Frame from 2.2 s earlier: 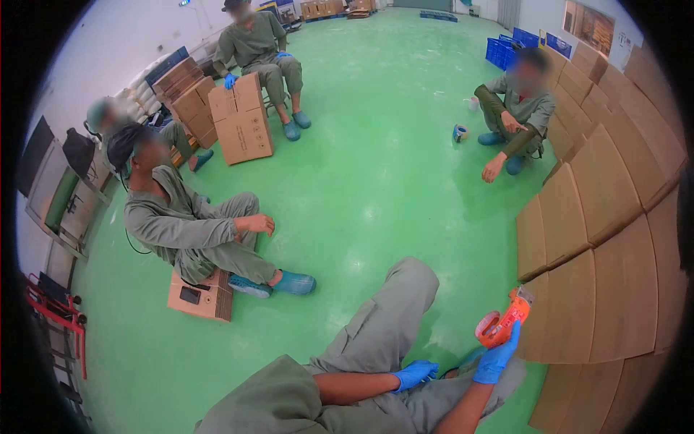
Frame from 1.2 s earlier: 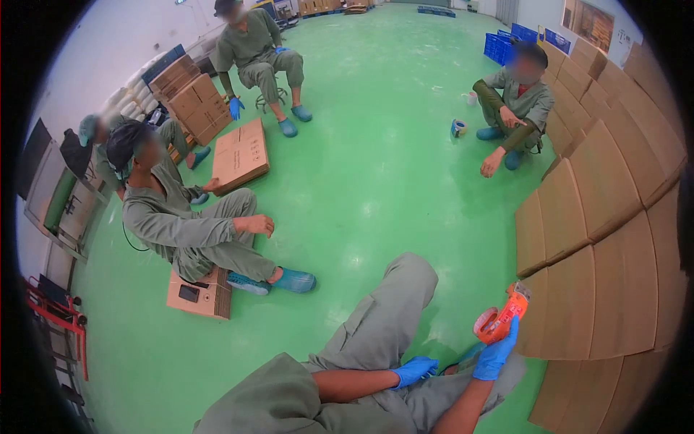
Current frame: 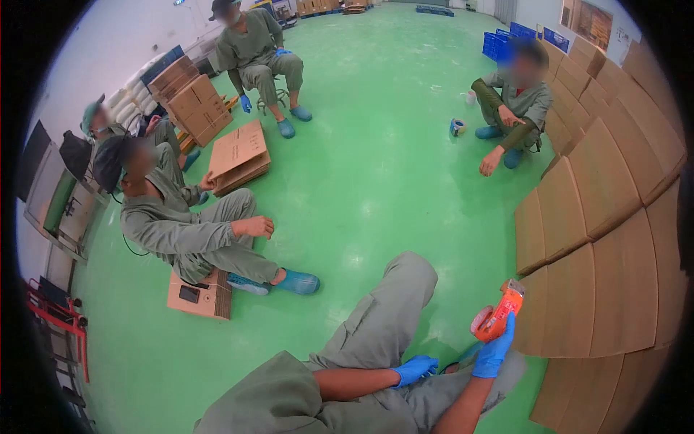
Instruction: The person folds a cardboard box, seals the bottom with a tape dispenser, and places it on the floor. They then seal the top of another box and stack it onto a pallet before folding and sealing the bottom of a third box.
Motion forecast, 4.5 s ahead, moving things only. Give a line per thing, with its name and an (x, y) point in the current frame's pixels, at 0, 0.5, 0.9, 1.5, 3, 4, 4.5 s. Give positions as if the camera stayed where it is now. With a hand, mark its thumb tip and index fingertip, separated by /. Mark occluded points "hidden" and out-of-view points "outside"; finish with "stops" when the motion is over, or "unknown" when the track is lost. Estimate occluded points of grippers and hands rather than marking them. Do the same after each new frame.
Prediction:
orange tape dispenser: (502, 311) (502, 312) (508, 312) (512, 318) (510, 322) (456, 370) (470, 373)
left hand: (438, 359)/(437, 367) (438, 359)/(438, 367) (437, 359)/(436, 367) (436, 359)/(435, 367) (425, 342)/(423, 349) (389, 401)/(387, 399) (380, 300)/(378, 288)
right hand: (513, 314)/(502, 307) (513, 314)/(500, 308) (514, 317)/(505, 310) (522, 324)/(517, 312) (525, 329)/(518, 316) (455, 366)/(468, 362) (483, 383)/(480, 363)

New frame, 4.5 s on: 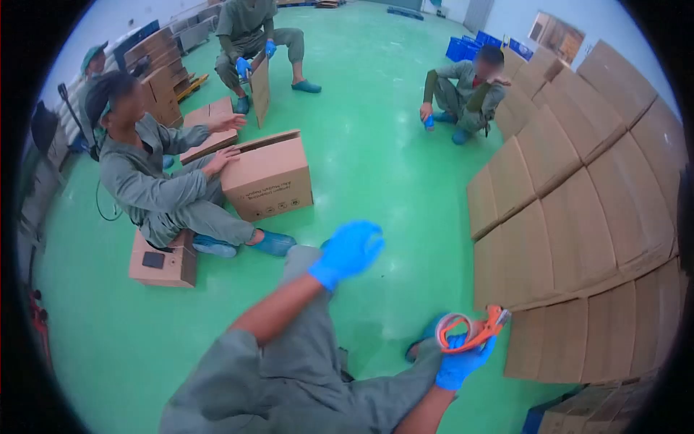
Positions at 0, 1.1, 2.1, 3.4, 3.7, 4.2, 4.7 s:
orange tape dispenser: (475, 330) (481, 374) (426, 330) (390, 278) stops
brown cardboard box: (267, 176) (387, 283) (380, 310) (387, 316) (382, 328) (387, 319) (385, 315)
left hand: (380, 243)/(376, 230) (363, 270)/(354, 254) (387, 297)/(395, 287) (374, 206)/(368, 211) (373, 254)/(369, 257) (389, 245)/(383, 257) (409, 243)/(391, 249)
right hand: (491, 339)/(484, 318) (497, 382)/(490, 369) (426, 329)/(422, 337) (390, 276)/(397, 294) stops

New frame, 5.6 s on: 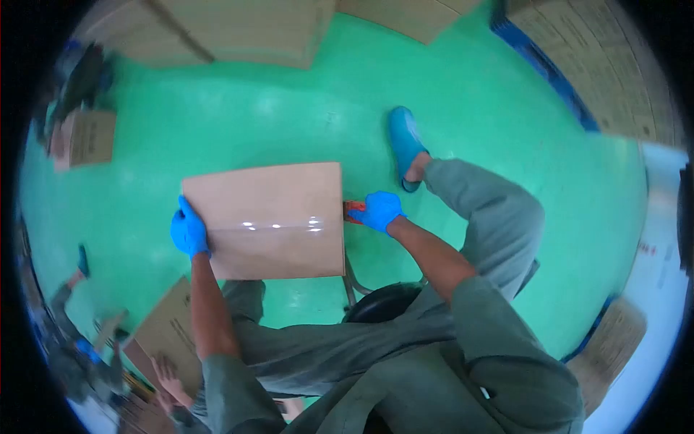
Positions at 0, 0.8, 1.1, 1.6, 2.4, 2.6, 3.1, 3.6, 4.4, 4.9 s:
orange tape dispenser: (356, 212) (349, 202) (353, 203) (472, 177) (447, 173) (440, 172) (421, 169) (442, 193) (346, 172) (327, 205)
brown cardboard box: (266, 221) (259, 217) (257, 217) (373, 124) (393, 26) (380, 33) (392, 27) stops
brown cardboard box: (168, 336) (168, 336) (168, 336) (168, 336) (168, 336) (168, 336) (126, 282) (232, 224) (272, 216) (269, 214)
left hand: (182, 196)/(189, 214) (181, 195)/(186, 216) (181, 193)/(182, 220) (266, 137)/(268, 136) (152, 262)/(127, 253) (165, 315)/(138, 321) (135, 277)/(130, 284) (221, 260)/(209, 260) (277, 230)/(265, 206) (275, 221)/(264, 202)
right hand: (350, 214)/(369, 212) (348, 202)/(347, 215) (346, 197)/(345, 213) (474, 176)/(459, 176) (457, 53)/(453, 63) (464, 58)/(455, 64) (414, 162)/(415, 149) (437, 163)/(447, 123) (348, 197)/(345, 154) (333, 220)/(317, 185)

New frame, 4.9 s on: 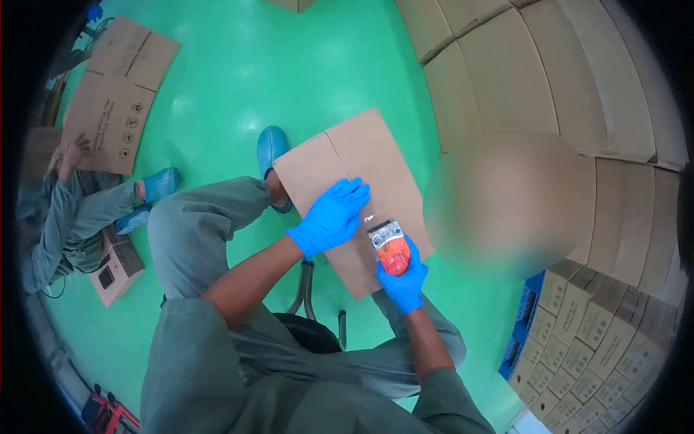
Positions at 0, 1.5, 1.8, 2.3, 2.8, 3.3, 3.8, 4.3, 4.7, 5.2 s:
orange tape dispenser: (390, 248) (354, 169) (349, 167) (401, 264) (394, 275) (384, 289) (403, 261) (397, 266) (439, 354) (490, 346)
brown cardboard box: (352, 201) (357, 196) (367, 197) (375, 202) (375, 214) (410, 236) (393, 223) (377, 212) (502, 261) (551, 274)
left hand: (356, 213)/(366, 195) (335, 129)/(323, 136) (362, 118)/(352, 120) (372, 109)/(349, 122) (379, 114)/(361, 103) (431, 250)/(442, 221) unknown
right hand: (380, 259)/(402, 233) (345, 185)/(370, 160) (342, 188)/(371, 153) (396, 277)/(409, 250) (390, 281)/(398, 265) (378, 267)/(380, 261) (393, 266)/(413, 263) (385, 270)/(393, 256) (452, 351)/(452, 338) (509, 339)/(510, 329)

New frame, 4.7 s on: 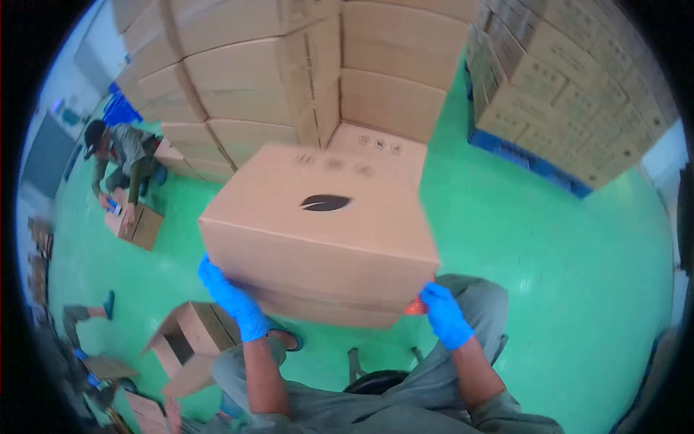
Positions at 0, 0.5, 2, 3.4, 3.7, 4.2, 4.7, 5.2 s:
orange tape dispenser: (418, 305) (480, 235) (463, 231) (344, 305) (348, 309) (337, 307) (294, 285) (297, 286)
brown cardboard box: (320, 233) (404, 158) (371, 153) stops
brown cardboard box: (193, 345) (193, 345) (180, 336) (305, 292) (297, 295) (297, 297) (290, 284) (307, 287)
left hand: (214, 261)/(215, 254) (341, 184)/(321, 174) (205, 344)/(191, 341) (336, 314)/(331, 296) (322, 301)/(321, 289) (325, 289)/(329, 294) (253, 251)/(251, 255) (282, 271)/(275, 277)
right hand: (420, 292)/(411, 285) (481, 210)/(473, 206) (461, 237)/(473, 202) (339, 316)/(347, 289) (345, 323)/(350, 294) (335, 322)/(339, 292) (292, 295)/(301, 274) (295, 298)/(303, 269)

